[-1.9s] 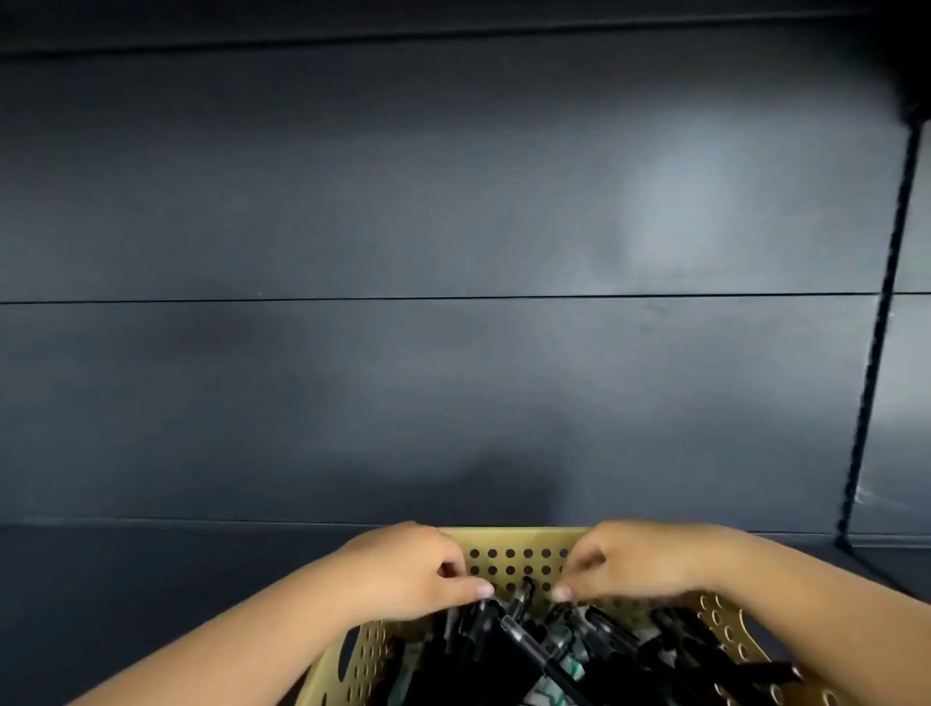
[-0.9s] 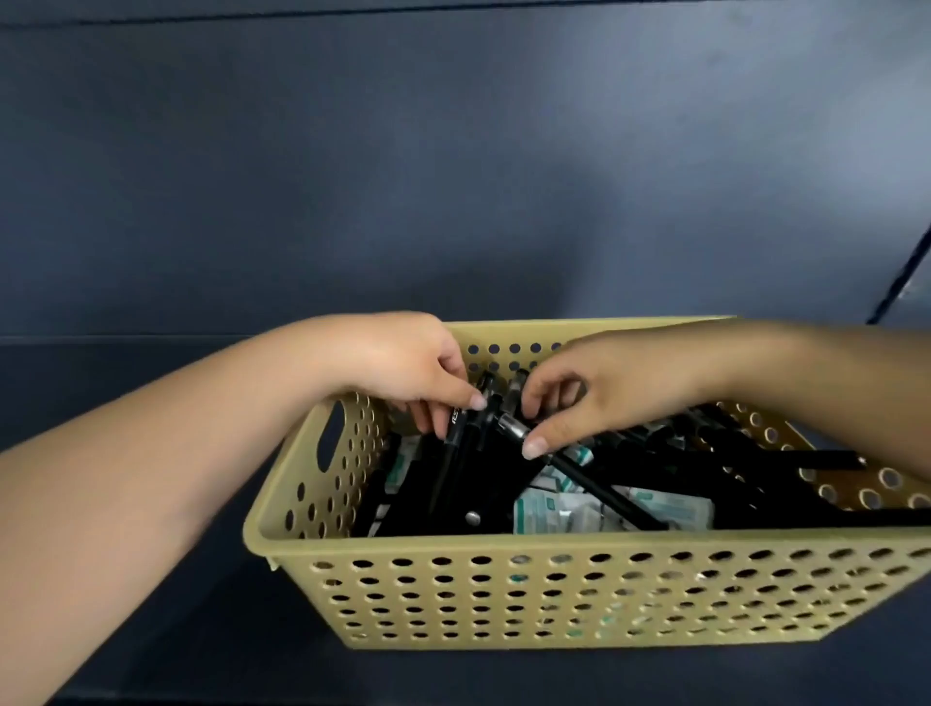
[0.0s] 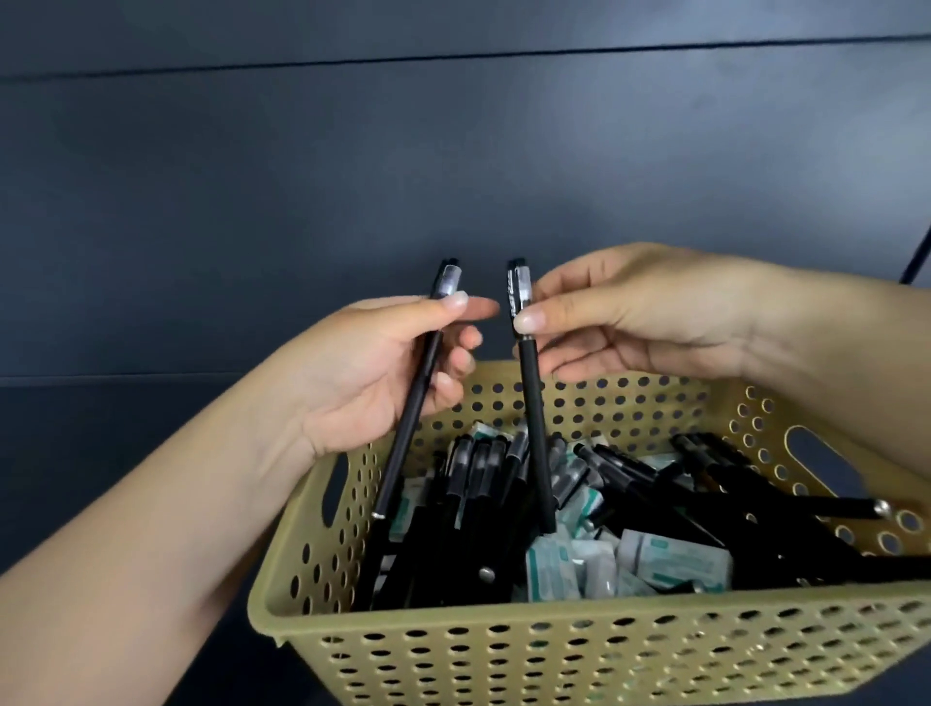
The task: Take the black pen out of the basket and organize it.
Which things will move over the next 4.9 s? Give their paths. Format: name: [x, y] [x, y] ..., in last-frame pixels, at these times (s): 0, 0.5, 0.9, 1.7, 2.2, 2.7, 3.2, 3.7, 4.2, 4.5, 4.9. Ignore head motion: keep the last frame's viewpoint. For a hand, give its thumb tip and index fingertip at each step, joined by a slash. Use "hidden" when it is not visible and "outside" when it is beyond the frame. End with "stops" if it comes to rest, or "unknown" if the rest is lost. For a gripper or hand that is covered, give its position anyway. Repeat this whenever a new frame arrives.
bunch of black pens: [416, 393] [432, 378] [426, 391] [405, 393] [409, 392] [411, 397] [422, 407] [409, 370] [385, 364] [382, 369] [409, 393]
black pen: [534, 396] [445, 373] [427, 391] [411, 397] hidden hidden hidden hidden hidden hidden hidden
black pen: hidden [533, 518] [533, 518] [533, 518] [533, 518] [506, 529] [488, 416] [430, 351] hidden hidden hidden
small bunch of black pens: hidden hidden hidden hidden hidden hidden hidden [471, 502] [492, 497] [490, 488] [529, 420]
left hand: [480, 300]/[509, 309] [469, 269]/[512, 289] [476, 338]/[496, 326] [478, 334]/[498, 360] [459, 308]/[502, 344] [471, 348]/[493, 343] [491, 372]/[516, 381] [451, 332]/[469, 318] [425, 308]/[432, 321] [440, 307]/[435, 324] [467, 353]/[489, 362]
right hand: [529, 330]/[509, 324] [454, 304]/[464, 305] [504, 409]/[502, 409] [521, 480]/[509, 467] [465, 393]/[427, 361] [571, 518]/[535, 491] [565, 414]/[540, 375] [528, 493]/[466, 446] [541, 522]/[482, 492] [541, 507]/[522, 500] [557, 448]/[542, 442]

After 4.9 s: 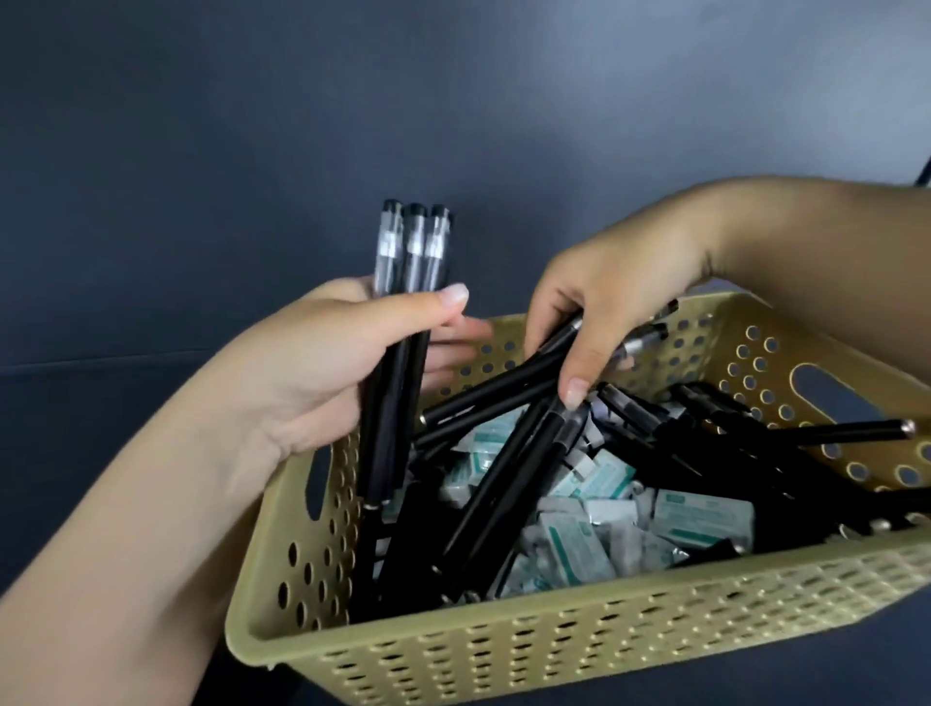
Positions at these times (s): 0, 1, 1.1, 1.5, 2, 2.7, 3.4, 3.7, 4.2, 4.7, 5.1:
bunch of black pens: [399, 357] [454, 352] [487, 346] [589, 317] [588, 346] [566, 355] [903, 307] outside [839, 454] [739, 458] [727, 466]
left hand: [464, 307]/[485, 318] [549, 379]/[532, 377] [577, 361]/[575, 346] [671, 338]/[670, 290] [671, 372]/[668, 352] [649, 370]/[648, 360] outside outside outside [863, 419]/[760, 406] [797, 404]/[701, 367]
right hand: [570, 407]/[546, 402] [541, 49]/[497, 157] [509, 48]/[475, 130] [573, 145]/[552, 133] [562, 238]/[566, 227] [549, 238]/[514, 250] outside/[927, 164] outside outside [771, 381]/[760, 377] [746, 356]/[720, 376]

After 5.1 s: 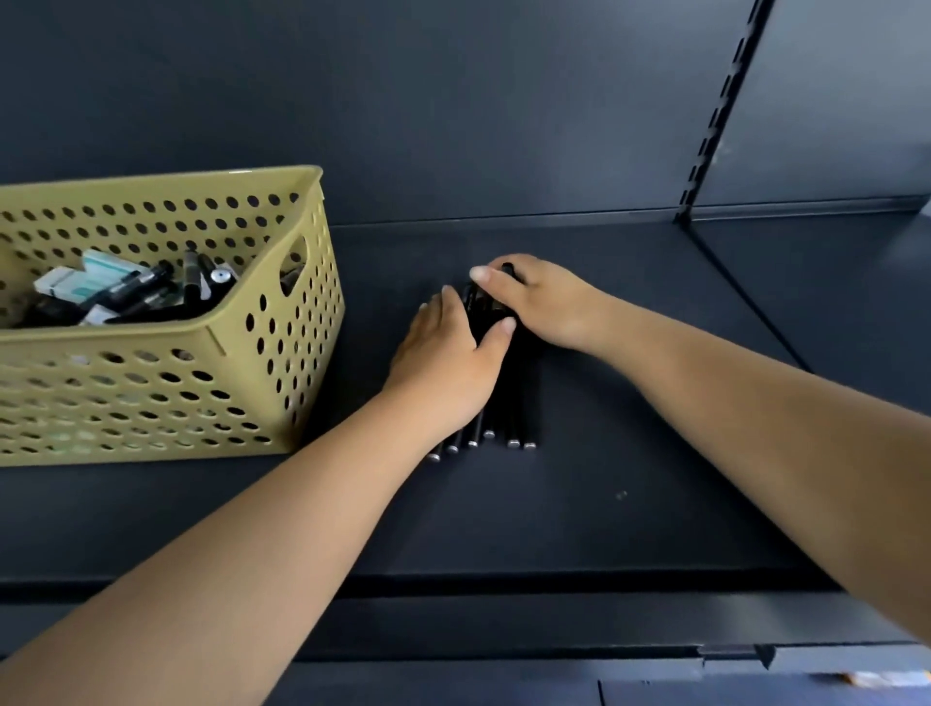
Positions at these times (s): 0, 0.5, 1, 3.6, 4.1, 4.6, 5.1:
bunch of black pens: [498, 378] [482, 375] [490, 372] [291, 387] stops
bunch of black pens: hidden hidden hidden [222, 281] outside [27, 30] outside
left hand: [504, 312]/[445, 274] [516, 396]/[458, 311] [554, 441]/[506, 319] outside/[15, 325] outside/[84, 170] outside/[111, 93] outside/[23, 141]
right hand: [468, 260]/[476, 285] [502, 292]/[500, 263] [468, 276]/[460, 294] [194, 294]/[191, 286] outside outside outside

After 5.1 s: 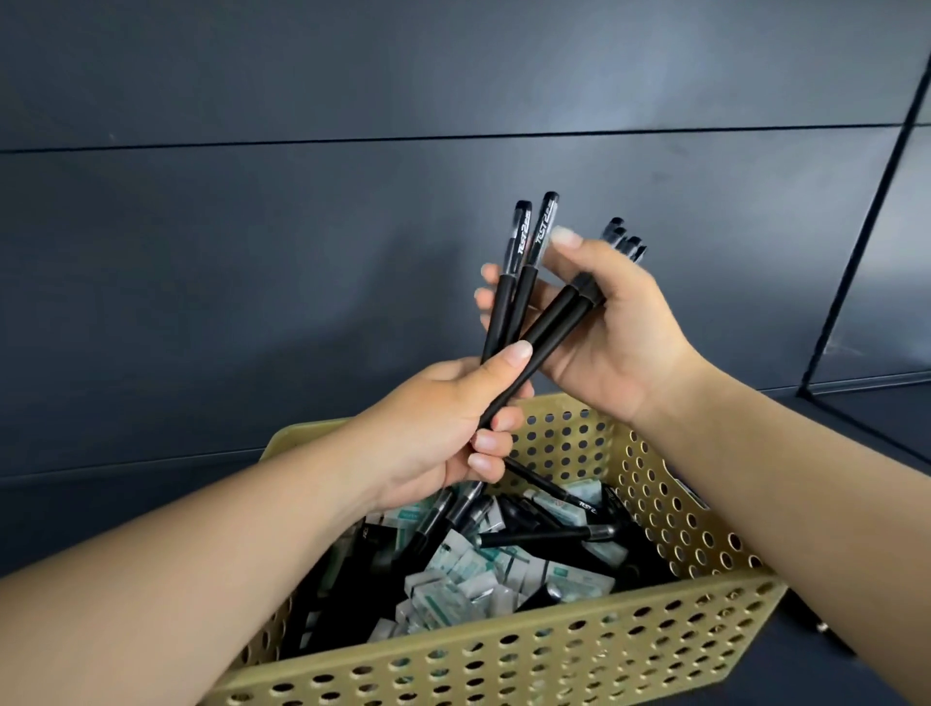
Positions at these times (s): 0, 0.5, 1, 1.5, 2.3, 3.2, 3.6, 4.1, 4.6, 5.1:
bunch of black pens: [527, 335] [497, 411] [416, 398] [409, 378] [391, 360] [395, 359] [413, 388] [452, 398] [471, 436] [506, 406]
black pen: [550, 488] [550, 488] [550, 488] [524, 441] [437, 388] [420, 401] [437, 426] hidden hidden hidden
small bunch of black pens: hidden hidden hidden hidden [541, 521] [560, 521] [549, 433] [502, 384] hidden hidden
left hand: [534, 349]/[529, 399] [575, 406]/[556, 416] [473, 366]/[458, 377] [471, 353]/[443, 363] [441, 326]/[430, 326] [443, 326]/[433, 333] [474, 339]/[459, 360] [510, 394]/[535, 392] [522, 469]/[535, 433] [596, 434]/[580, 399]
right hand: [552, 238]/[519, 253] [458, 310]/[467, 321] [507, 417]/[521, 435] [481, 421]/[509, 424] [477, 421]/[495, 424] [523, 520]/[535, 524] [514, 367]/[503, 371] [464, 296]/[456, 333] [470, 247]/[449, 264] [495, 243]/[475, 243]

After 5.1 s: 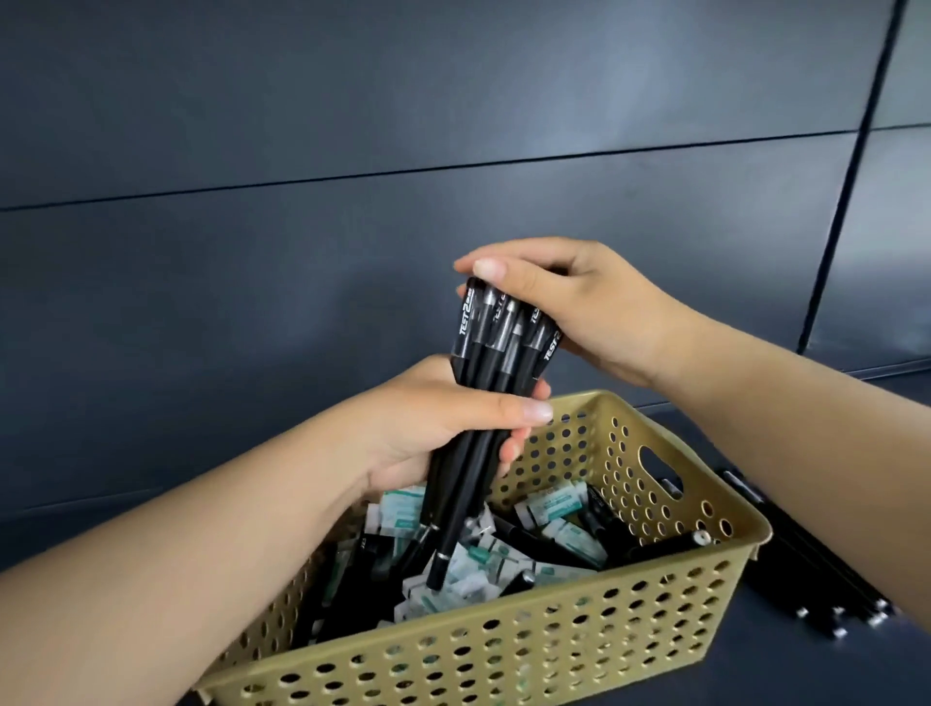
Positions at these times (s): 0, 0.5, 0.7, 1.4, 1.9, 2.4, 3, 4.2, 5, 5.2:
bunch of black pens: [483, 415] outside outside outside outside [849, 527] [828, 520] [878, 555] stops
left hand: [566, 436]/[552, 405] outside outside outside outside [775, 490]/[717, 460] [779, 489]/[717, 464] [893, 378]/[781, 336] [489, 546]/[460, 550] [484, 553]/[455, 568]
right hand: [464, 270]/[448, 270] outside outside outside outside [771, 469]/[767, 455] [768, 430]/[772, 411] [869, 400]/[844, 403] [536, 569]/[580, 571] [562, 573]/[598, 561]

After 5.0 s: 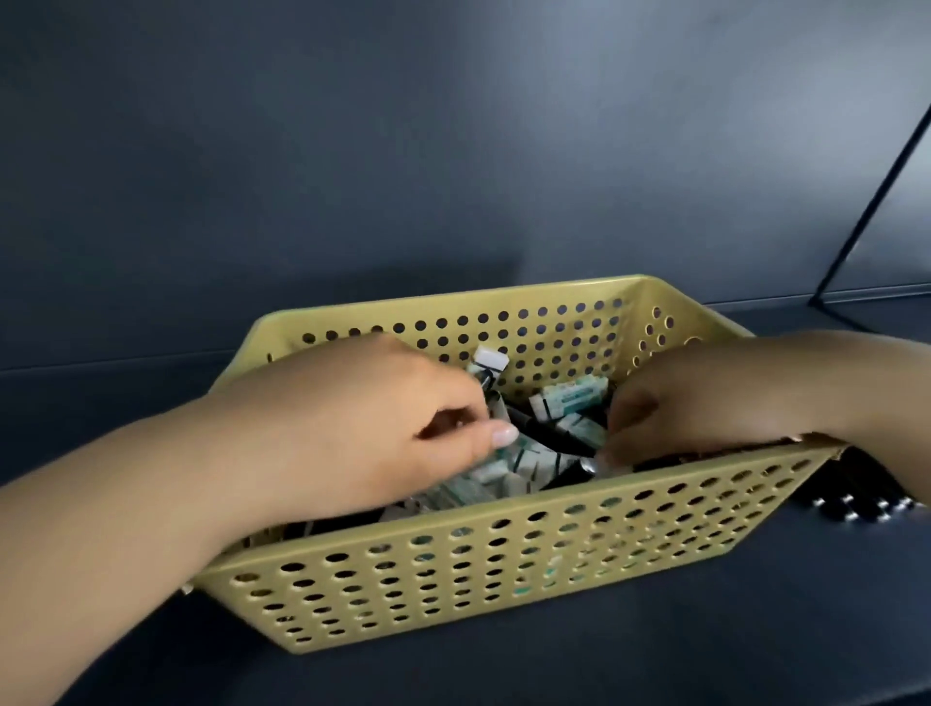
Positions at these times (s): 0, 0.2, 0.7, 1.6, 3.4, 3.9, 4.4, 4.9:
bunch of black pens: hidden hidden [707, 347] [397, 318] [323, 388] [333, 387] [347, 411] [355, 369]
pair of black pens: hidden hidden hidden hidden [401, 467] [414, 421] [453, 442] [398, 345]
left hand: [549, 430]/[486, 439] [543, 438]/[479, 458] [594, 330]/[509, 392] [457, 208]/[465, 236] [438, 321]/[407, 383] [410, 330]/[398, 363] [426, 357]/[405, 395] [419, 310]/[434, 339]
right hand: [568, 463]/[608, 468] [588, 469]/[627, 459] [593, 355]/[602, 375] [570, 473]/[543, 475] [481, 428]/[454, 427] [476, 403]/[454, 410] [477, 420]/[461, 438] [437, 256]/[415, 257]

